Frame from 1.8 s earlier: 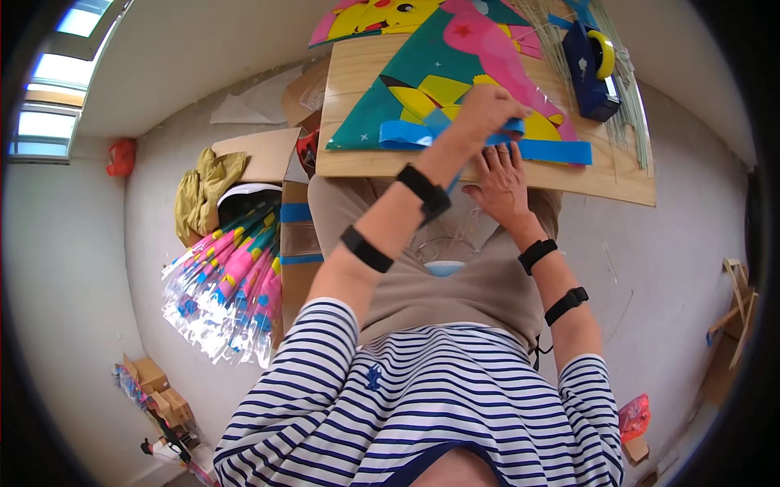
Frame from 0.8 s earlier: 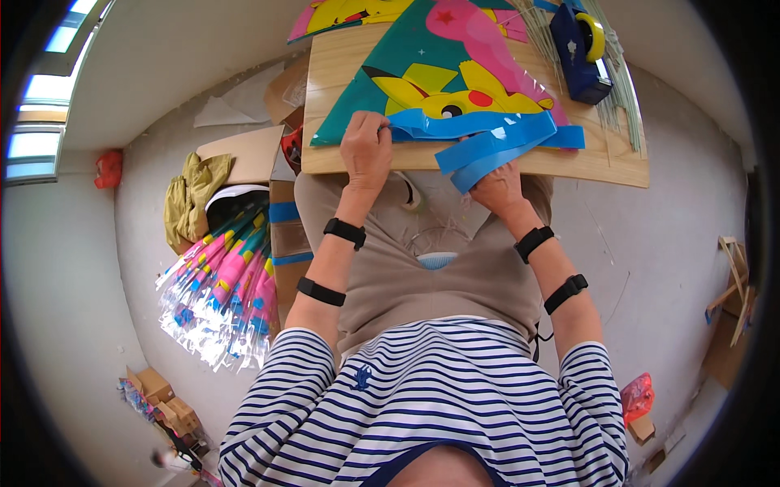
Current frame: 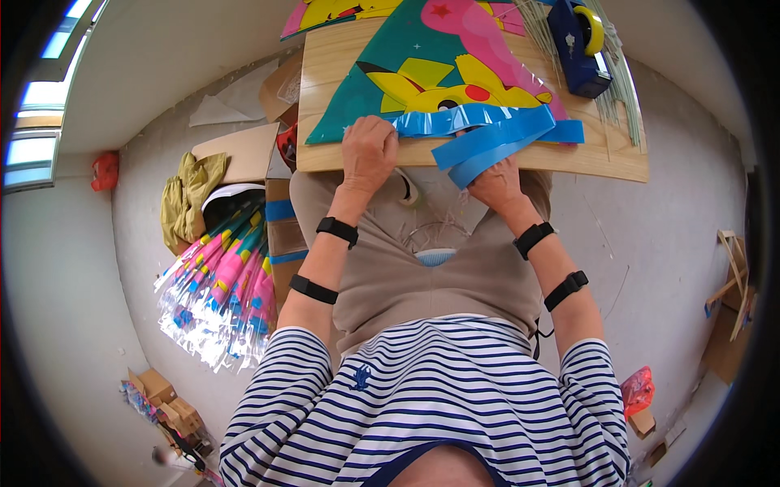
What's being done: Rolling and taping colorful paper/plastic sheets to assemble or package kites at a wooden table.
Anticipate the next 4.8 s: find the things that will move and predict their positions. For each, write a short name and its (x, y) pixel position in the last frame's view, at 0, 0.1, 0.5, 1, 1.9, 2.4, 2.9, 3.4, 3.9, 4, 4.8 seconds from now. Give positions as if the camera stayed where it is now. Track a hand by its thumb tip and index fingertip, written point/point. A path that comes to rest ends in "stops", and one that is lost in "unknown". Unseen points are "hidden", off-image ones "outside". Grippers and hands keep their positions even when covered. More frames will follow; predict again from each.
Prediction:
blue ribbon kite tail: (478, 122) (477, 121) (477, 119) (478, 119) (481, 114) (468, 106) (510, 113) (500, 129) (470, 142) (481, 127) (483, 124)
left hand: (389, 133)/(391, 132) (389, 127)/(388, 126) (389, 131)/(386, 121) (387, 130)/(385, 128) (392, 132)/(386, 127) (398, 132)/(391, 126) (393, 132)/(384, 125) (398, 132)/(390, 125) (387, 131)/(386, 125) (386, 127)/(387, 123) (398, 118)/(389, 125)
right hand: (463, 164)/(458, 133) (460, 164)/(456, 128) (460, 164)/(456, 129) (459, 163)/(456, 128) (468, 124)/(466, 111) (472, 69)/(472, 69) (626, 92)/(612, 79) (602, 96)/(608, 107) (456, 115)/(453, 90) (460, 113)/(459, 90) (462, 114)/(464, 93)

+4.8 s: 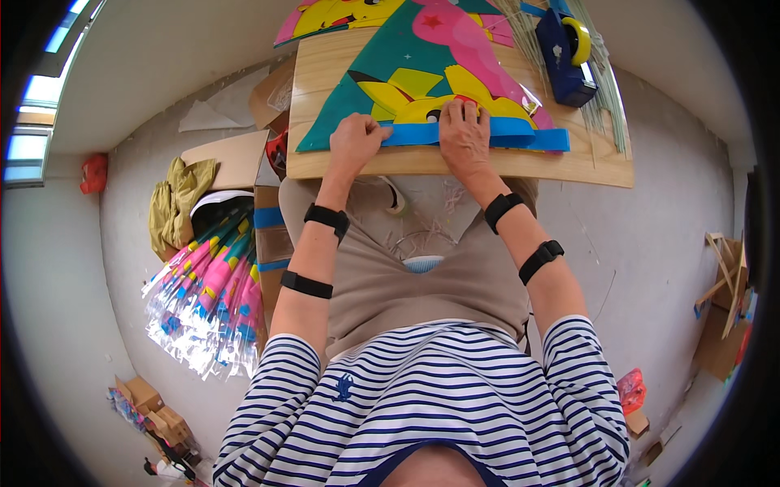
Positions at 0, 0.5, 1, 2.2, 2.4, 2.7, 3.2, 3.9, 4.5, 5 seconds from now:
teal and pink Pikachu kite: (435, 83) (435, 83) (435, 83) (435, 83) (435, 83) (435, 83) (434, 85) (436, 81) (437, 89) (432, 99)
blue ribbon kite tail: (469, 133) (467, 133) (467, 133) (467, 135) (468, 135) (468, 134) (466, 134) (467, 134) (467, 136) (512, 138)
left hand: (386, 128)/(376, 134) (385, 138)/(373, 137) (384, 138)/(372, 136) (385, 140)/(373, 135) (384, 134)/(379, 127) (389, 143)/(393, 137) (384, 150)/(385, 144) (385, 146)/(386, 138) (382, 144)/(382, 138) (382, 134)/(380, 130)
right hand: (449, 123)/(451, 103) (489, 139)/(490, 98) (515, 111)/(516, 115) (525, 132)/(518, 124) (520, 132)/(515, 126) (514, 148)/(510, 140) (502, 149)/(506, 136) (503, 150)/(506, 139) (513, 143)/(511, 139) (514, 138)/(518, 132)

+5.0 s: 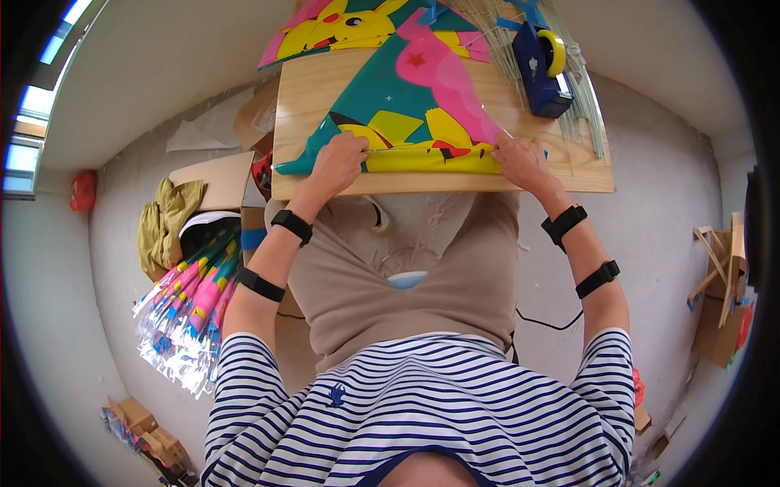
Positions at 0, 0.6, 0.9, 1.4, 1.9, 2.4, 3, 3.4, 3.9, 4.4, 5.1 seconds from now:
blue ribbon kite tail: (492, 153) (541, 154) (539, 153) (540, 160) (540, 166) (537, 164) stops
left hand: (365, 154)/(362, 151) (367, 153)/(361, 148) (371, 153)/(369, 142) (426, 205)/(426, 150) (421, 207)/(424, 151) (423, 207)/(429, 150) (299, 152)/(295, 147) (300, 148)/(294, 149) (298, 156)/(294, 149) (302, 155)/(301, 149) (351, 200)/(333, 148)
right hand: (494, 154)/(498, 147) (495, 151)/(491, 143) (500, 151)/(488, 142) (496, 147)/(501, 141) (533, 153)/(534, 150) (445, 185)/(443, 141) (434, 203)/(441, 144) stops

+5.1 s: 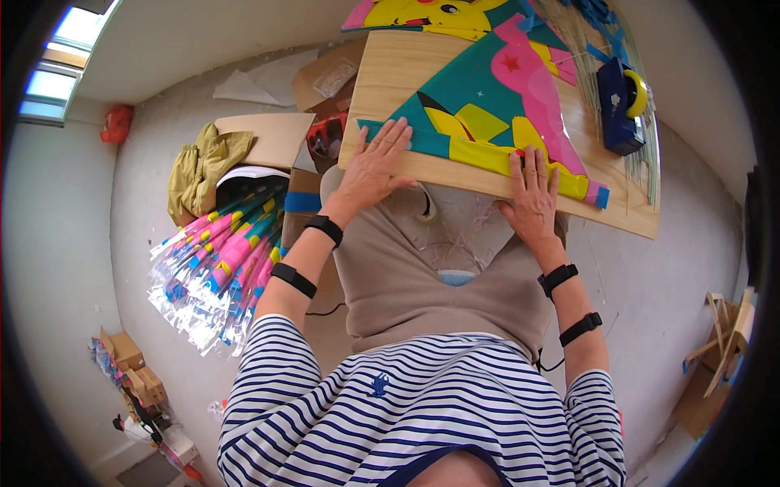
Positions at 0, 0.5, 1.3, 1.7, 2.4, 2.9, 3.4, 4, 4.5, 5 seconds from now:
thin bamboo stick: hidden hidden hidden hidden (644, 144) (635, 201) (626, 239) (665, 187) (498, 152) (494, 149)
left hand: (416, 185)/(409, 129) (471, 217)/(470, 145) (467, 209)/(476, 147) (462, 207)/(472, 146) (463, 206)/(473, 147) (461, 203)/(472, 145) (463, 200)/(474, 145) (479, 197)/(483, 147) (481, 195)/(480, 150) (480, 195)/(476, 144)

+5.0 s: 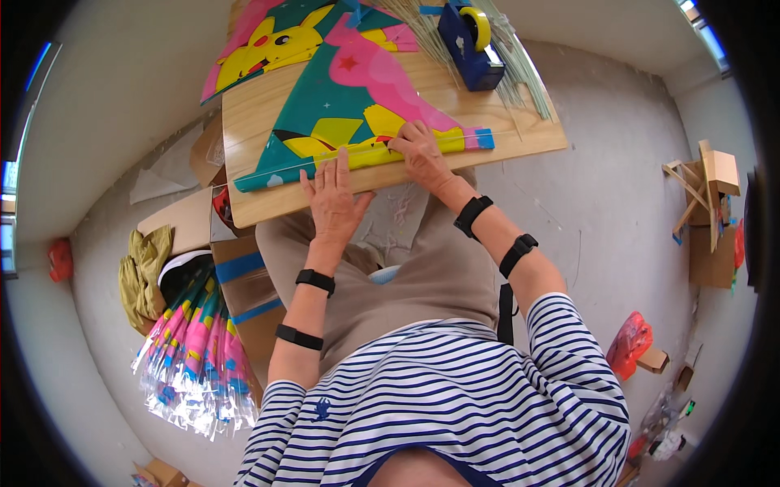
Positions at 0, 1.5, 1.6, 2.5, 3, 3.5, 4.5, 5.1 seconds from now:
right hand: (401, 150)/(391, 147) (401, 145)/(396, 144) (401, 145)/(396, 143) (401, 151)/(395, 146) (513, 130)/(515, 125) (510, 91)/(512, 92) (504, 79)/(498, 84) (498, 79)/(496, 81)

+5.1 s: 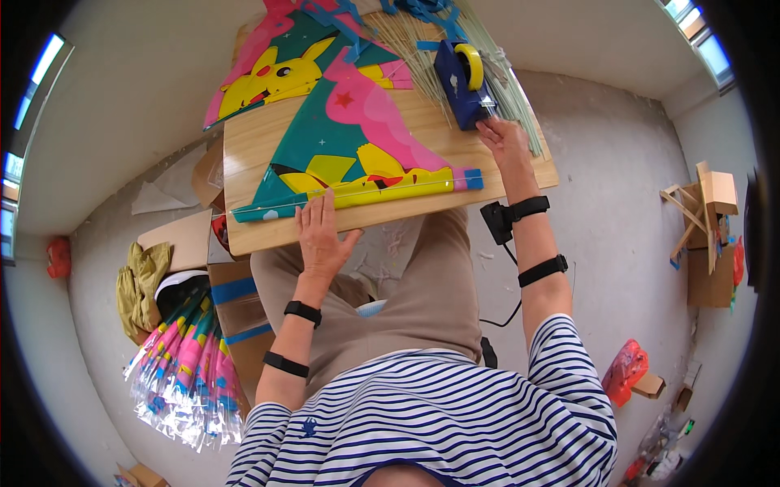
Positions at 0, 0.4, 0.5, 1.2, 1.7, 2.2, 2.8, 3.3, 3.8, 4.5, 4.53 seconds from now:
piece of clear tape: (486, 107) (486, 113) (487, 115) (424, 147) (373, 176) (369, 184) (374, 183) (372, 183) hidden hidden hidden
left hand: (357, 232)/(329, 190) (358, 232)/(328, 190) (358, 232)/(329, 190) (361, 228)/(333, 187) (361, 226)/(329, 186) (363, 226)/(346, 191) (366, 230)/(354, 197) unknown
right hand: (492, 117)/(490, 118) (491, 122)/(490, 121) (490, 122)/(490, 121) (500, 137)/(501, 143) (373, 186)/(376, 183) (369, 186)/(375, 181) (369, 183)/(377, 185) (370, 175)/(377, 183) (389, 166)/(393, 172) (360, 190)/(359, 187) (361, 190)/(360, 187)

